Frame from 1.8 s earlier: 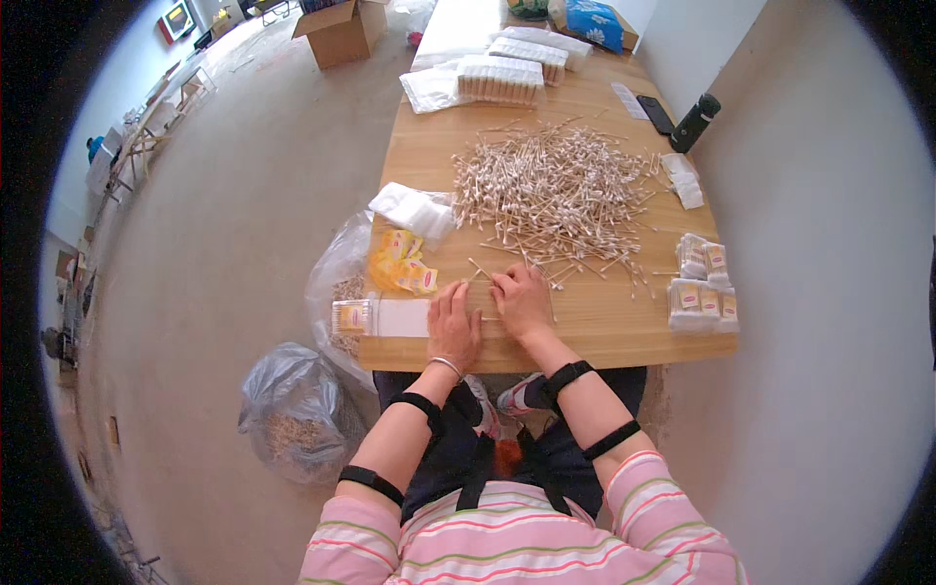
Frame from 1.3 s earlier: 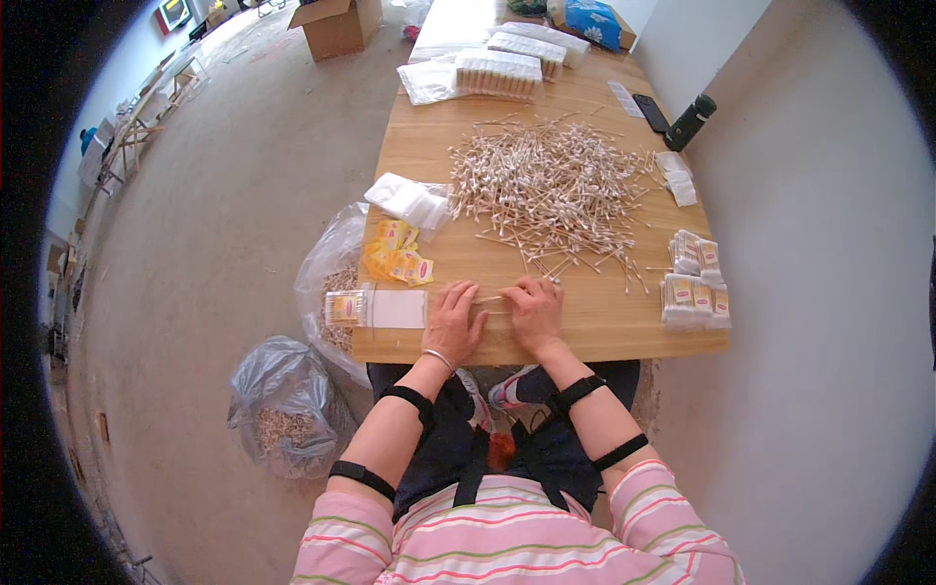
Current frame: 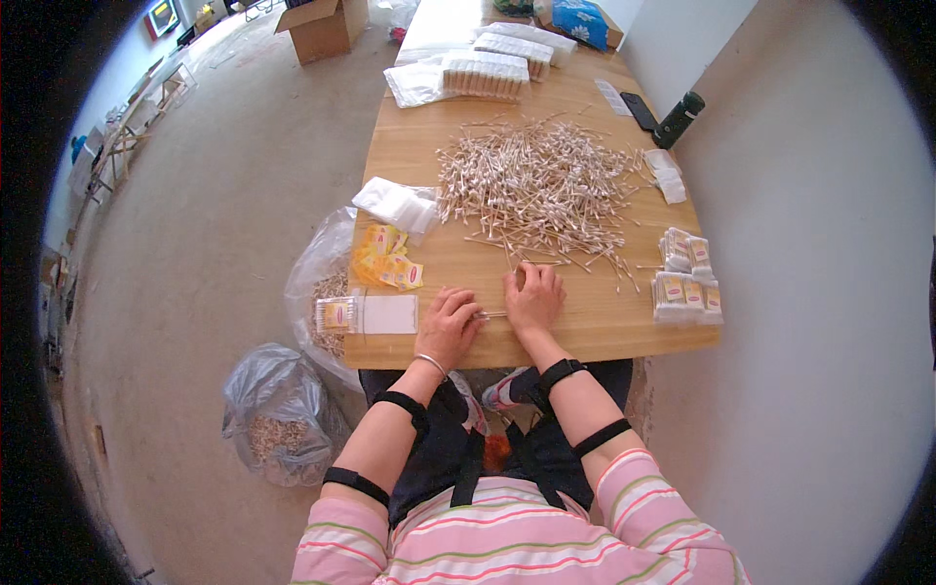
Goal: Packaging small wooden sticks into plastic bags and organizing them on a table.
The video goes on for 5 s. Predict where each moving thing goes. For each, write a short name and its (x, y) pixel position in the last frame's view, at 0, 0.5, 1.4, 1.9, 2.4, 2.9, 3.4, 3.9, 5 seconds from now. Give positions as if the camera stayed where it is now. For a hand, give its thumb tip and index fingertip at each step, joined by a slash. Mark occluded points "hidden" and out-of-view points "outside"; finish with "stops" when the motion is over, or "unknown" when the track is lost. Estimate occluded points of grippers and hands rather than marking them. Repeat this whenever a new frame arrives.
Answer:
left hand: (480, 321)/(477, 309) (478, 318)/(473, 285) (479, 319)/(478, 297) (481, 318)/(478, 288) (481, 318)/(480, 292) (481, 322)/(481, 295) (477, 319)/(465, 283) (456, 309)/(454, 280) (430, 289)/(432, 270)
right hand: (511, 277)/(523, 267) (501, 306)/(500, 302) (509, 286)/(506, 281) (505, 290)/(501, 280) (524, 284)/(519, 271) (521, 279)/(522, 274) (509, 292)/(508, 275) (473, 327)/(485, 283) (480, 308)/(495, 267)

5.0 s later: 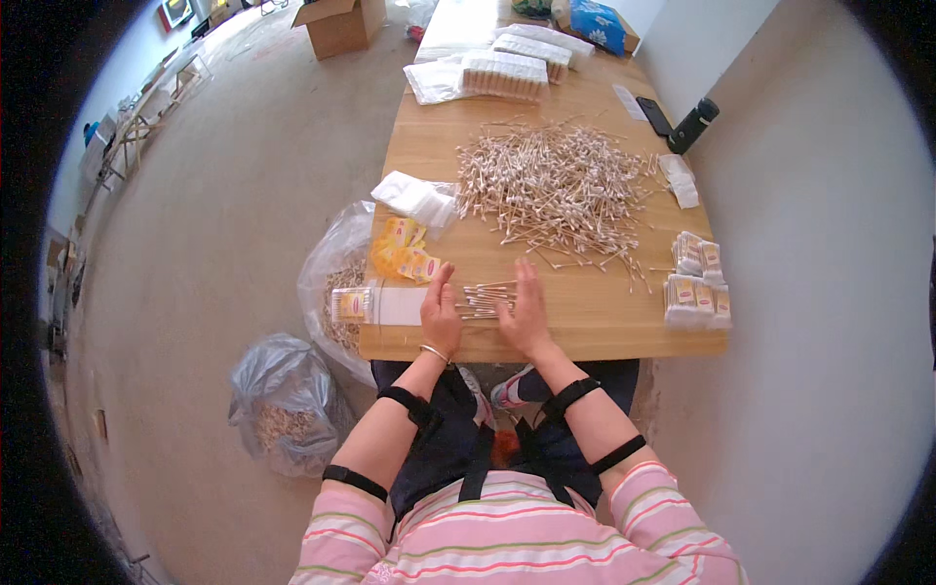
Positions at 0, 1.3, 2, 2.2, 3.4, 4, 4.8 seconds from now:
left hand: (446, 284)/(448, 266) (454, 282)/(460, 265) (454, 279)/(465, 264) (465, 287)/(469, 271) (438, 280)/(445, 264) (443, 278)/(451, 261) (448, 279)/(458, 264)
right hand: (494, 305)/(510, 265) (495, 292)/(493, 271) (469, 328)/(490, 285) (469, 330)/(491, 283) (526, 268)/(530, 265) (494, 288)/(497, 265) (465, 334)/(487, 284)

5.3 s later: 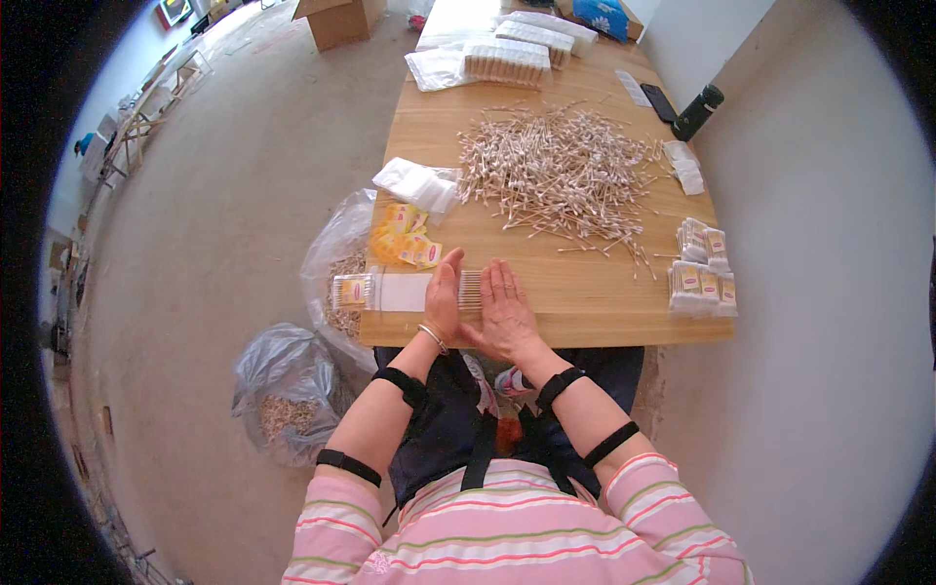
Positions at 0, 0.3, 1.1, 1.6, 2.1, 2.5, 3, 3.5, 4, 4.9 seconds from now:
left hand: (447, 263)/(460, 252) (469, 317)/(469, 294) (490, 342)/(475, 299) (492, 338)/(476, 296) (492, 332)/(476, 291) (494, 325)/(476, 286) (493, 316)/(473, 278) (491, 311)/(471, 276) (482, 308)/(471, 275) (469, 293)/(465, 270)

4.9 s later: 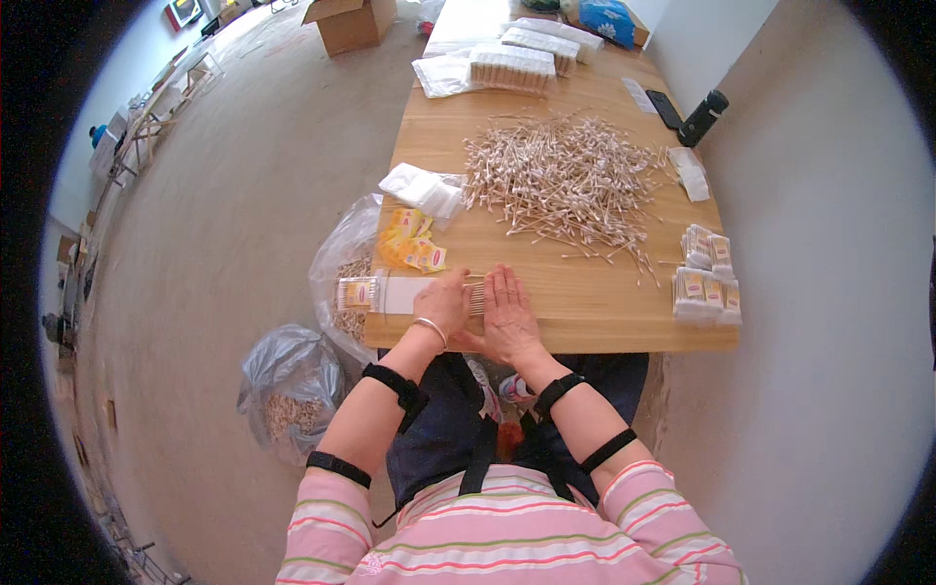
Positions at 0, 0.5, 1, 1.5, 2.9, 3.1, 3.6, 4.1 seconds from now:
small bunch of cotton swabs: (480, 295) (476, 299) (454, 303) (413, 301) (393, 295) stops
small clear bag with yellow label: (360, 294) (360, 294) (360, 294) (360, 294) (379, 297) stops
left hand: (470, 299)/(466, 276) (464, 280)/(464, 267) (433, 278)/(446, 266) (386, 281)/(404, 270) (362, 286)/(357, 274) (360, 285)/(357, 271) (359, 283)/(357, 270) (352, 276)/(367, 266)
right hand: (466, 334)/(493, 275) (467, 320)/(492, 275) (445, 326)/(469, 286) (406, 326)/(428, 286) (384, 321)/(410, 278) (384, 321)/(408, 277) (377, 326)/(398, 281) (395, 291)/(400, 266)

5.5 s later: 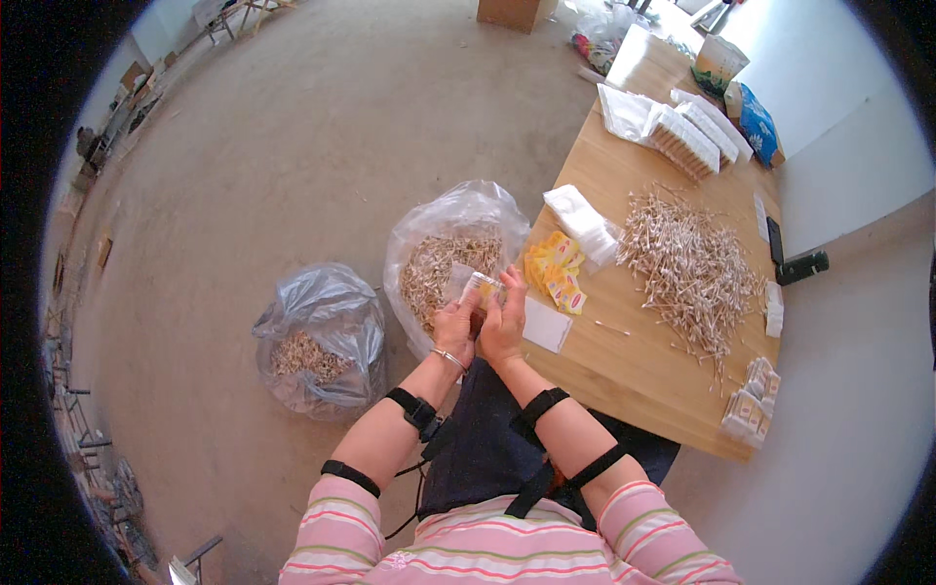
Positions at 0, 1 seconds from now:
left hand: (475, 289)/(475, 297) (494, 294)/(491, 284)

